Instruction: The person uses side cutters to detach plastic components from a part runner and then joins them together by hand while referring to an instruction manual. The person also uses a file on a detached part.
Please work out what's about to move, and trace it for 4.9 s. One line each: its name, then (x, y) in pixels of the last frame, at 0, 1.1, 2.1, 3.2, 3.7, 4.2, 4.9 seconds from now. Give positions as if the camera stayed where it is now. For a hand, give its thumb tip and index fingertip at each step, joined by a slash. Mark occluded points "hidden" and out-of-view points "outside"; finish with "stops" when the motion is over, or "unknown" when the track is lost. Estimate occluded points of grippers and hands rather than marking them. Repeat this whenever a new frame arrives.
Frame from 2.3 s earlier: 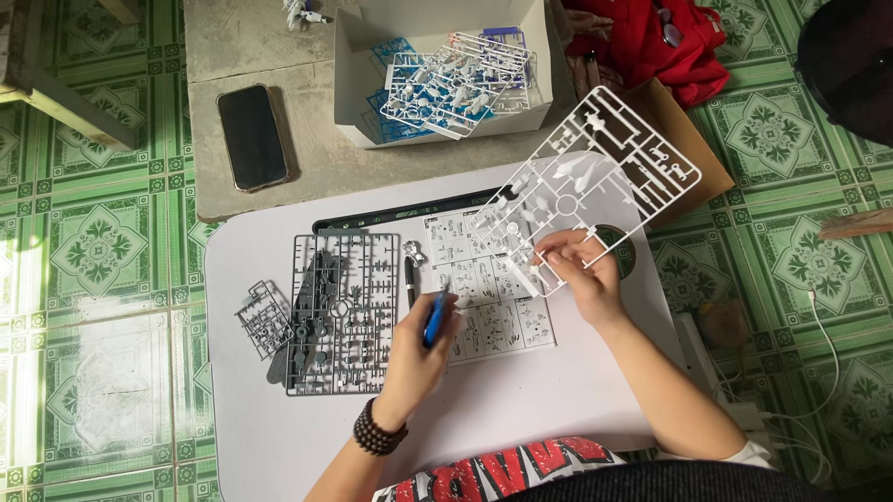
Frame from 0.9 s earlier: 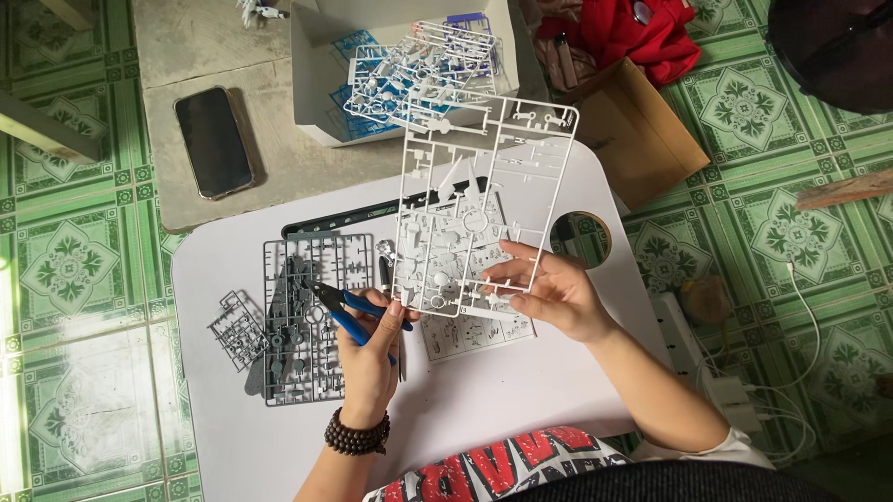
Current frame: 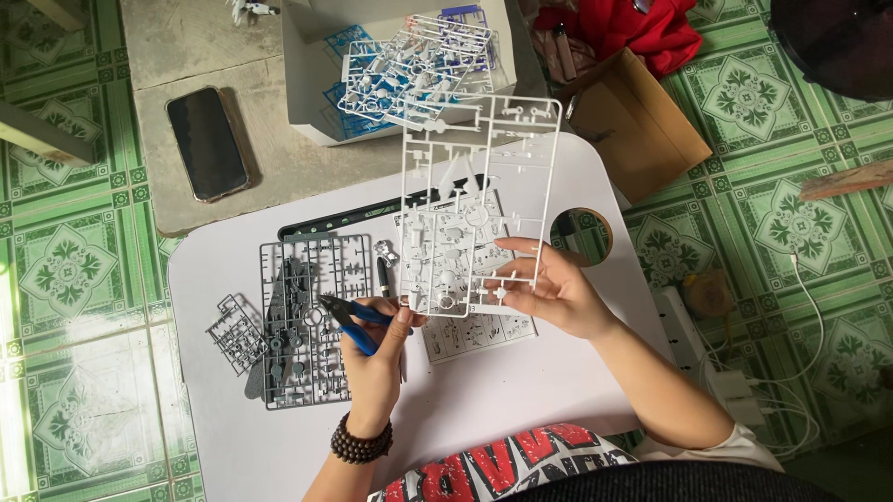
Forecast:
white plastic part runner: (474, 206) (528, 164) (483, 207) (474, 223) (479, 235) (479, 240) (433, 243)
blue-handled side cutters: (356, 319) (463, 349) (452, 343) stops
left hand: (406, 314)/(393, 316) (474, 382)/(487, 350) (453, 363)/(477, 348) (452, 366)/(455, 380) (448, 368)/(467, 377) (447, 365)/(462, 373) (440, 360)/(460, 392)
right hand: (510, 299)/(500, 246) (519, 268)/(530, 226) (507, 307)/(506, 259) (506, 314)/(502, 272) (506, 315)/(505, 276) (503, 314)/(506, 274) (504, 307)/(507, 284)

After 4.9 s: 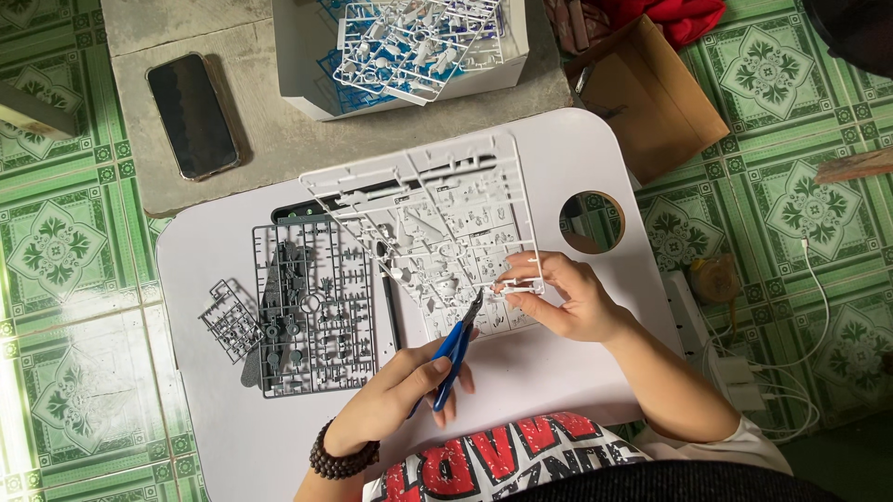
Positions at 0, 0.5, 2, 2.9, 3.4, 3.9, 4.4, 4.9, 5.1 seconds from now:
white plastic part runner: (440, 230) (440, 225) (427, 237) (404, 265) (411, 245) (458, 201) (472, 205) stops
blue-handled side cutters: (455, 343) (457, 342) (447, 349) (452, 338) (449, 332) (464, 319) (495, 308) (500, 299) (495, 290)
left hand: (448, 357)/(468, 389) (447, 357)/(483, 350) (447, 383)/(436, 350) (446, 374)/(431, 342) (443, 366)/(432, 334) (416, 351)/(447, 311) (446, 348)/(476, 309) (443, 343)/(479, 304) (439, 329)/(473, 296)
right hand: (515, 300)/(518, 275) (516, 301)/(518, 273) (518, 305)/(509, 254) (518, 311)/(509, 275) (516, 304)/(515, 263) (525, 286)/(527, 239) (529, 287)/(531, 244) (527, 278)/(530, 238) (517, 272)/(522, 236)

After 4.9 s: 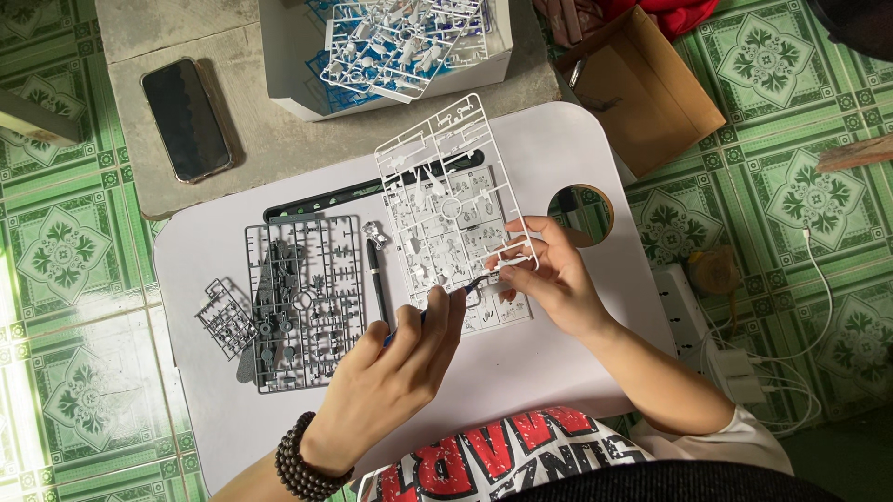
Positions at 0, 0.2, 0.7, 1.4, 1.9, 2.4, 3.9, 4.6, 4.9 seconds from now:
white plastic part runner: (451, 199) (449, 200) (435, 203) (355, 212) (265, 303) stops
blue-handled side cutters: (465, 290) (462, 282) (459, 269) (151, 313) (201, 307) (271, 283) stops
elongated white model part: hidden hidden hidden hidden (437, 284) (437, 284) (355, 304) (367, 305) (368, 307)
tiny white plastic piece: hidden hidden (478, 255) (420, 282) (453, 261) (479, 245) hidden (442, 263) (441, 271)
left hand: (418, 335)/(453, 297) (416, 322)/(449, 289) (415, 301)/(446, 271) (153, 345)/(165, 297) (232, 325)/(185, 290) (291, 300)/(238, 277) (336, 306)/(339, 296) (343, 303)/(349, 295) (344, 304)/(349, 297)
right hand: (505, 271)/(509, 231) (497, 266)/(503, 229) (488, 255)/(491, 226) (428, 285)/(428, 235) (322, 361)/(323, 298) (468, 258)/(476, 243) (449, 261)/(445, 258) stops

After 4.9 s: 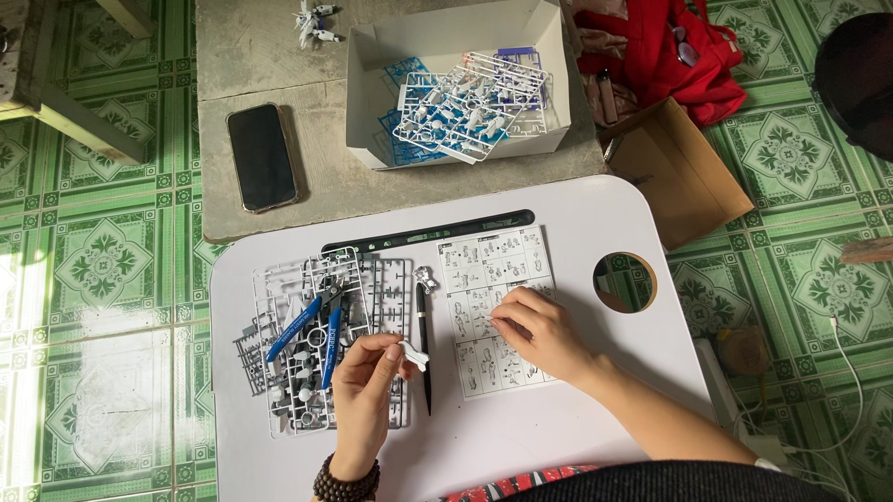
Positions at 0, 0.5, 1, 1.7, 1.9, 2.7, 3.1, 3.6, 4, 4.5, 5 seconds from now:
elongated white model part: (414, 356) (420, 357) (427, 359) (429, 360) (429, 362) (465, 365) (472, 359) stops
small white and gray model subassembly: (424, 279) (424, 279) (424, 279) (424, 279) (424, 279) (424, 279) (424, 279) (433, 283) (431, 340) (442, 352) (460, 367)
tiny white plastic piece: (489, 327) (487, 340) (486, 354) (486, 351) (487, 354) (488, 350) (493, 331) (495, 332) (495, 341) (486, 351) (487, 359)
left hand: (396, 351)/(400, 344) (402, 354)/(407, 345) (408, 358)/(412, 347) (411, 359)/(415, 350) (413, 358)/(417, 351) (456, 371)/(459, 358) (431, 303)/(425, 300) (444, 288)/(434, 277) (432, 343)/(425, 330) (447, 361)/(435, 340) (465, 380)/(442, 362)
right hand: (496, 318)/(496, 320) (498, 318)/(496, 318) (495, 358)/(490, 353) (494, 354)/(489, 352) (493, 357)/(496, 354) (494, 354)/(489, 347) (498, 337)/(492, 323) (501, 331)/(493, 325) (504, 344)/(499, 326) (495, 357)/(488, 337) (496, 360)/(492, 343)

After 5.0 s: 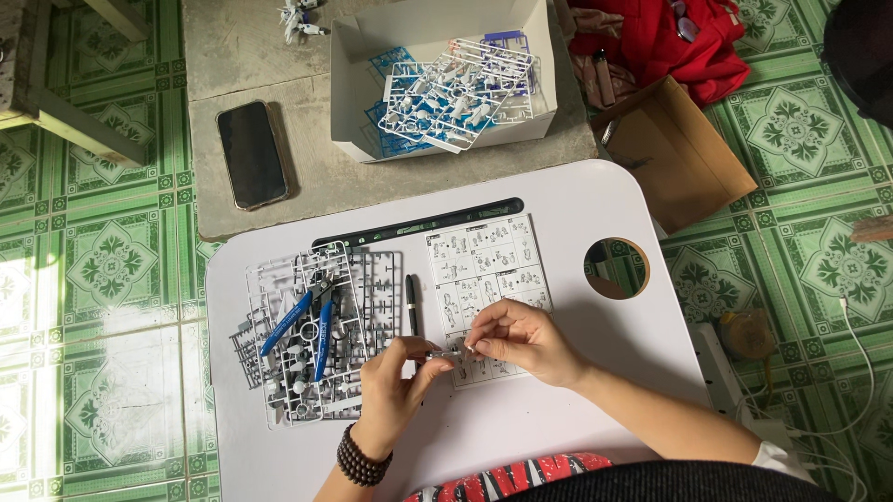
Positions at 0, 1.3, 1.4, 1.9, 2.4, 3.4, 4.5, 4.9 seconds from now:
small white and gray model subassembly: (446, 356) (460, 351) (459, 351) (459, 346) (460, 349) (456, 358) (463, 360) (464, 360)
left hand: (450, 368)/(427, 351) (463, 371)/(451, 353) (464, 371)/(451, 353) (459, 355)/(449, 349) (462, 361)/(458, 350) (455, 364)/(452, 357) stops
right hand: (481, 347)/(476, 331) (482, 342)/(483, 324) (482, 342)/(483, 324) (480, 342)/(484, 323) (482, 341)/(487, 317) (491, 360)/(501, 325) (487, 359)/(494, 321) (489, 364)/(496, 332)

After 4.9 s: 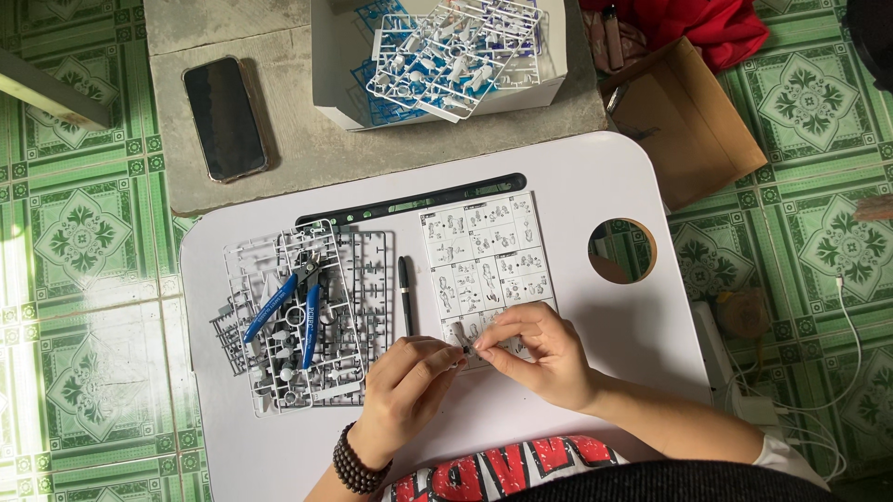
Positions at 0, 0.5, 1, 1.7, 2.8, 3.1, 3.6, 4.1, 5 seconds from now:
small white and gray model subassembly: (463, 353) (468, 357) (471, 357) (473, 360) (474, 363) (473, 363) (477, 367) (477, 368) (466, 323)
left hand: (455, 362)/(453, 353) (460, 366)/(456, 357) (460, 369)/(460, 357) (458, 373)/(463, 362) (459, 375)/(466, 369) (459, 376)/(465, 368) (462, 383)/(467, 371) (464, 380)/(467, 373) (461, 340)/(460, 333)
right hand: (489, 356)/(498, 324) (485, 365)/(490, 332) (489, 363)/(496, 351) (485, 370)/(492, 346) (488, 367)/(491, 363) (490, 365)/(488, 364) (496, 365)/(495, 370) (485, 372)/(486, 357) (483, 322)/(476, 318)

